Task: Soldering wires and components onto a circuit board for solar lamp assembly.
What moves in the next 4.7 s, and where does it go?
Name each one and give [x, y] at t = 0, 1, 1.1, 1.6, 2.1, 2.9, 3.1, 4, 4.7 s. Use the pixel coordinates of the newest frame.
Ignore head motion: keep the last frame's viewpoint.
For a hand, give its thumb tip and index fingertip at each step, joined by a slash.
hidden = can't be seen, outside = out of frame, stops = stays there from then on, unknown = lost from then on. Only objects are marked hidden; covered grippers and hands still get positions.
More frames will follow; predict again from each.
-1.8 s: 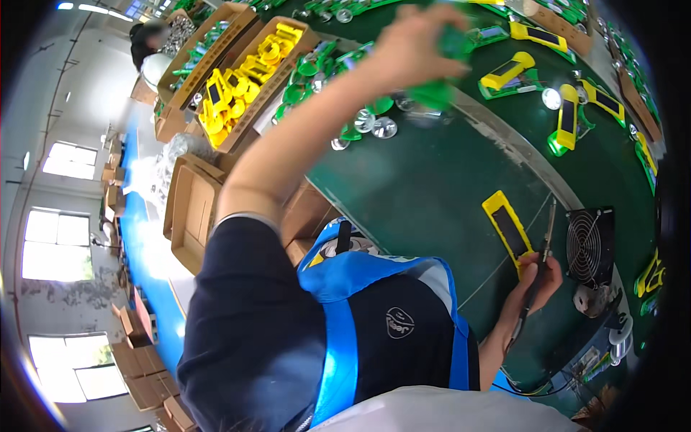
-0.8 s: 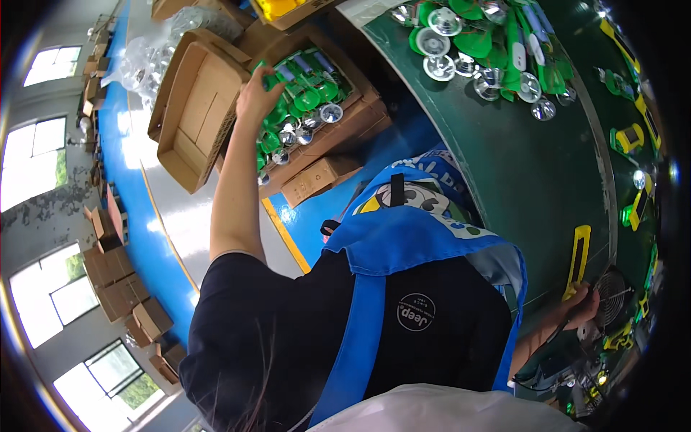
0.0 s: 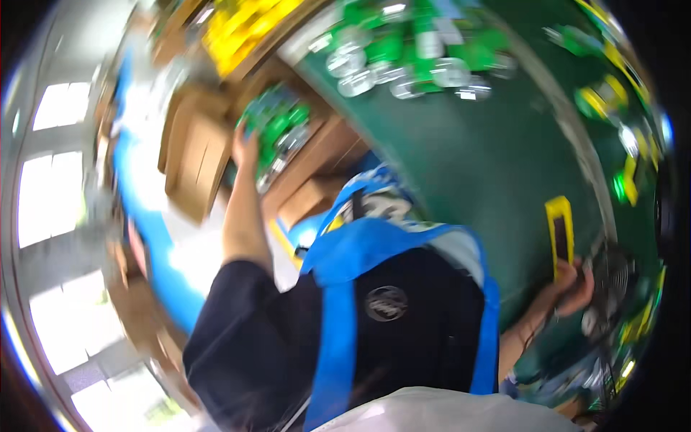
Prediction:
soldering iron with solder feed tube: [572, 286] [560, 271] [562, 268] [577, 256] [550, 350] [535, 305] [535, 305] [553, 314] [566, 268]
yellow solar panel cover: [561, 235] [552, 224] [553, 222] [571, 210] [570, 208] [570, 208] [570, 208] [570, 208] [569, 214]
green lamp body with circuit board: [579, 42] [579, 42] [579, 42] [545, 109] [541, 233] [535, 226] [535, 227] [538, 227] [527, 217]
left hand: [256, 129]/[245, 120] [511, 1]/outside [546, 17]/outside [561, 125]/[573, 109] [524, 224]/[546, 217] [528, 228]/[535, 228] [529, 228]/[535, 228] [529, 230]/[537, 228] [560, 232]/[561, 229]
right hand: [574, 269]/[588, 271] [560, 261]/[575, 263] [560, 258]/[575, 260] [575, 242]/[593, 243] [544, 361]/[553, 356] [539, 307]/[541, 303] [539, 305]/[540, 301] [556, 323]/[557, 312] [565, 250]/[582, 246]

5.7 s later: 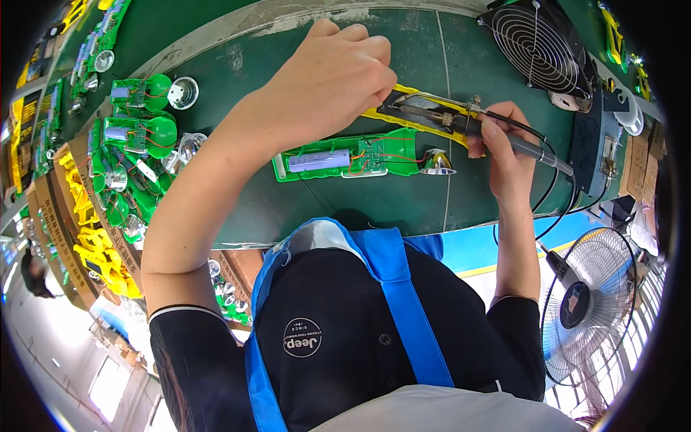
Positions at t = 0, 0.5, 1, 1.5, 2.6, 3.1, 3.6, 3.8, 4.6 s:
soldering iron with solder feed tube: [486, 131] [480, 127] [489, 132] [498, 137] [515, 136] [507, 135] [523, 141] [525, 144] [518, 153]
yellow solar panel cover: [410, 111] [408, 110] [413, 110] [420, 110] [400, 116] [397, 117] [400, 117] [399, 116] [400, 108]
green lamp body with circuit board: [351, 157] [351, 157] [351, 157] [351, 157] [351, 157] [351, 157] [351, 157] [351, 157] [384, 157]
left hand: [373, 95]/[367, 94] [372, 92]/[366, 94] [380, 93]/[375, 95] [383, 99]/[381, 94] [413, 117]/[407, 117] [415, 117]/[406, 118] [416, 116]/[408, 117] [409, 120]/[410, 114] [354, 168]/[361, 165]
right hand: [484, 121]/[481, 116] [474, 119]/[474, 115] [498, 133]/[490, 122] [509, 143]/[500, 124] [522, 127]/[511, 123] [506, 127]/[502, 124] [537, 143]/[524, 134] [541, 147]/[527, 136] [537, 155]/[521, 140]

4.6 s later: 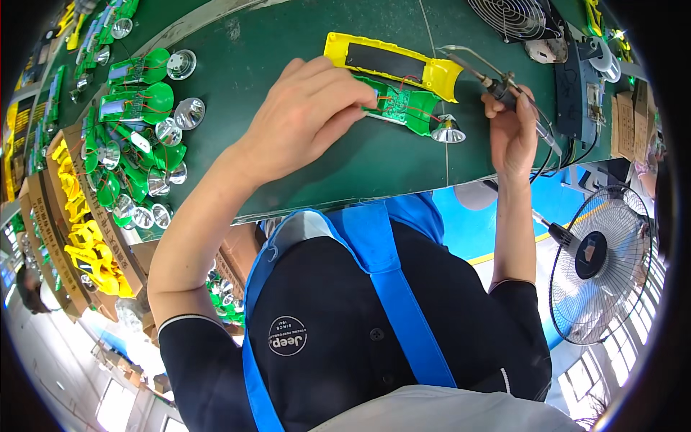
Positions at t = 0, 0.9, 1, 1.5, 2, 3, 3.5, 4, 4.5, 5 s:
soldering iron with solder feed tube: [507, 99] [481, 105] [480, 106] [488, 110] [523, 103] [508, 95] [479, 37] [471, 38] [499, 62] [556, 104]
green lamp body with circuit board: [380, 102] [380, 107] [379, 108] [377, 110] outside stops
stack of yellow solar panel covers: hidden hidden hidden hidden hidden hidden [96, 262] [84, 237] [71, 244] [305, 32]
left hand: [352, 120]/[358, 112] [366, 112]/[372, 108] [366, 112]/[372, 107] [366, 112]/[374, 109] [376, 54]/[377, 32] outside [90, 286]/[74, 255] [91, 252]/[74, 209] [82, 259]/[57, 253] [290, 43]/outside
right hand: [525, 98]/[508, 88] [478, 94]/[473, 95] [477, 94]/[473, 95] [494, 99]/[485, 97] [546, 111]/[525, 97] [531, 100]/[516, 93] [513, 53]/[490, 40] [504, 49]/[477, 39] [522, 71]/[502, 63] [572, 124]/[562, 102]

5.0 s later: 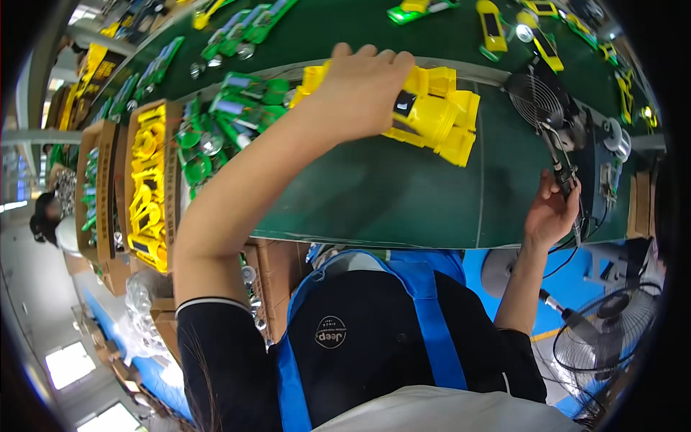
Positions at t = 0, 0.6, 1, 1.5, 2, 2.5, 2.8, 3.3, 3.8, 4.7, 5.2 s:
soldering iron with solder feed tube: [564, 178] [563, 188] [579, 207] [507, 170] [482, 159] [520, 158] [558, 194] [518, 216] [510, 218] [510, 215] [553, 199]
stack of yellow solar panel covers: [394, 106] [435, 89] [455, 71] [406, 95] stops
yellow solar panel cover: hidden [458, 127] [458, 127] [445, 153] [428, 151] [432, 139] stops
green lamp body with circuit board: [269, 19] [269, 19] [269, 19] [269, 19] [283, 13] [375, 190] [436, 172] [437, 174] [436, 174] [437, 174] [423, 187]
left hand: [382, 111]/[398, 69] [431, 110]/[445, 77] [439, 82]/[440, 67] [326, 24]/[317, 9] [290, 17]/[278, 0] [387, 201]/[375, 168] [415, 195]/[420, 163] [446, 181]/[449, 173] [437, 178]/[441, 174] [437, 178]/[440, 174] [430, 182]/[433, 177]
right hand: [576, 194]/[569, 176] [575, 203]/[570, 187] [588, 226]/[586, 208] [520, 184]/[518, 160] [500, 182]/[496, 160] [535, 185]/[537, 148] [567, 224]/[565, 194] [532, 221]/[524, 211] [510, 213]/[510, 208] [519, 218]/[516, 208] [564, 216]/[560, 196]

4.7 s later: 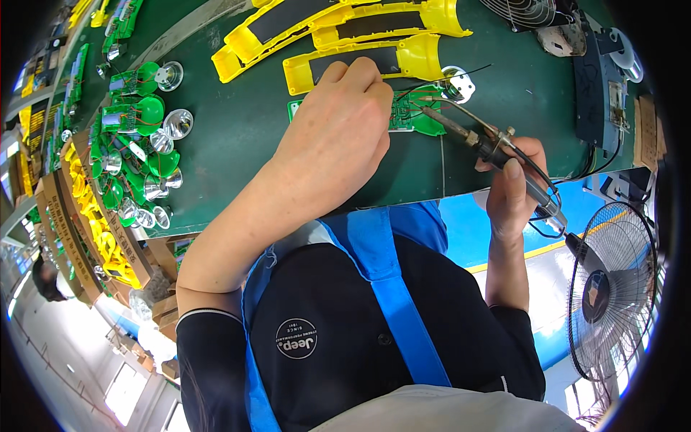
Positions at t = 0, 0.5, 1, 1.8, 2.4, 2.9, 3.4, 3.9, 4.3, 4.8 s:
soldering iron with solder feed tube: [497, 157] [560, 138] [473, 87] [472, 84] [463, 91] [484, 96] [492, 97] [498, 53] [487, 62] [516, 101]
yellow solar panel cover: [358, 63] [358, 63] [381, 72] [393, 91] [389, 95] [392, 92] [394, 88] [412, 85] [403, 86] [371, 101]
green lamp body with circuit board: [374, 111] [356, 134] [346, 139] stops
left hand: [372, 119]/[373, 114] [361, 128]/[362, 122] [343, 82]/[344, 81] [339, 92]/[337, 87] [339, 90]/[339, 90] [335, 90]/[338, 90] [340, 91]/[339, 92] [385, 116]/[384, 109] [389, 117]/[396, 113] [380, 112]/[384, 105]
right hand: [510, 163]/[504, 145] [578, 167]/[571, 133] [456, 83]/[477, 61] [470, 70]/[466, 73] [454, 80]/[452, 77] [492, 91]/[480, 82] [508, 99]/[493, 84] [520, 64]/[502, 40] [499, 62]/[485, 41] [531, 94]/[513, 91]

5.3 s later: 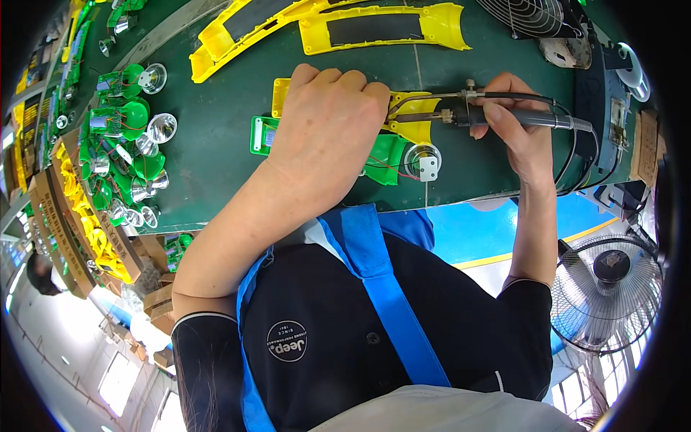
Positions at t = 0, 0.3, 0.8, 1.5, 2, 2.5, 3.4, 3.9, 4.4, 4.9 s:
soldering iron with solder feed tube: [491, 116] [489, 119] [517, 122] [520, 119] [496, 143] [467, 148] [527, 133] [479, 50] [488, 83] [488, 92]
yellow solar panel cover: [354, 107] [354, 107] [356, 106] [353, 101] [353, 101] [353, 101] [353, 101] [340, 116] outside outside
green lamp body with circuit board: [330, 147] [330, 147] [330, 147] [330, 147] [342, 147] [340, 151] [340, 151] [346, 153] outside outside
yellow solar panel cover: [378, 28] [378, 28] [378, 28] [378, 28] [378, 28] [378, 28] [378, 28] [395, 28] [412, 62] [409, 65]
left hand: [368, 111]/[366, 109] [369, 109]/[365, 108] [361, 113]/[368, 107] [269, 200]/[278, 188] [336, 161]/[337, 161] [334, 158]/[333, 158] [333, 137]/[331, 128] [312, 171]/[305, 141] outside outside
right hand: [485, 105]/[480, 103] [487, 107]/[483, 107] [535, 123]/[517, 105] [550, 136]/[527, 114] [526, 140]/[501, 123] [460, 141]/[458, 133] [546, 167]/[536, 124] [457, 30]/[473, 9] [469, 84]/[492, 64] [462, 94]/[484, 67]

